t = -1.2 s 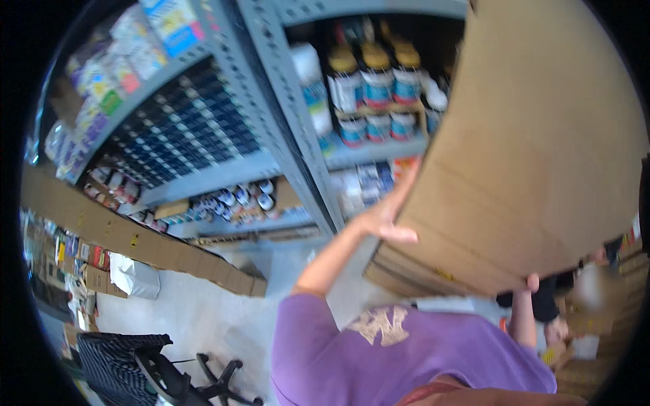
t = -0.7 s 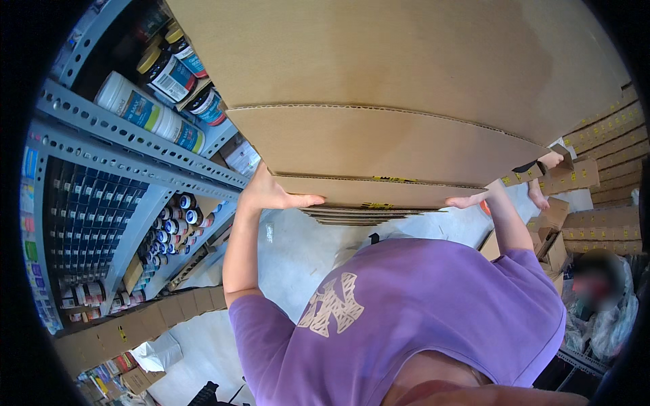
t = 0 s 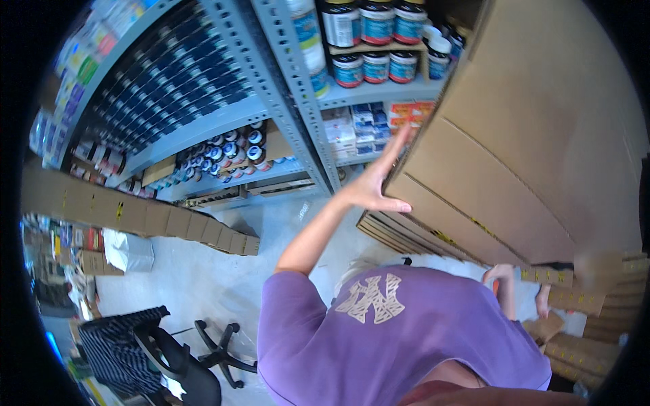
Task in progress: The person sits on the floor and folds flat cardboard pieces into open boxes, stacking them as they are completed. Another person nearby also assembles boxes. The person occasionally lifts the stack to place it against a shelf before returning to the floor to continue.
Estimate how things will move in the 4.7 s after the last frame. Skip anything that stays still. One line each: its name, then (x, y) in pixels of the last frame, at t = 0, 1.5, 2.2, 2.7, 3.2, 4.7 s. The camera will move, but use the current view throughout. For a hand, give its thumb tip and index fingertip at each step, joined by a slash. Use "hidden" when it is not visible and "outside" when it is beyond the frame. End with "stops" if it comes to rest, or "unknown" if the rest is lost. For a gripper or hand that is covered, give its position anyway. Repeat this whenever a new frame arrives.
tall stack of cardboard boxes: (503, 188) (230, 99) (313, 167) stops
left hand: (408, 213)/(403, 132) (220, 188)/(190, 178) (359, 178)/(347, 165) (403, 256)/(402, 241) outside (339, 330)/(336, 328)
right hand: (486, 270)/(495, 241) (372, 176)/(384, 120) (569, 300)/(548, 306) (398, 306)/(397, 301) (391, 323)/(393, 313) (417, 325)/(420, 330)

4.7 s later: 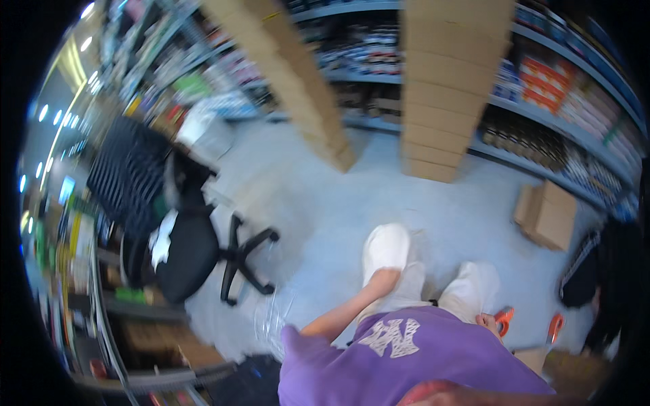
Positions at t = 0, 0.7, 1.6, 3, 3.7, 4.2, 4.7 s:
pile of flat cardboard pieces: (554, 215) (554, 215) (554, 215) (463, 290) stops
small folding cardboard box: hidden hidden hidden hidden (397, 292) (392, 305) (397, 321)
left hand: (396, 278)/(393, 276) (494, 235)/(495, 228) (444, 297)/(447, 284) (447, 283)/(437, 266) (399, 292)/(383, 273) (385, 301)/(371, 276) (383, 314)/(391, 308)
right hand: (477, 318)/(476, 326) (454, 370)/(470, 372) (526, 314)/(527, 307) (457, 313)/(469, 308) (404, 317)/(408, 299) (402, 316)/(405, 301) (415, 319)/(412, 310)

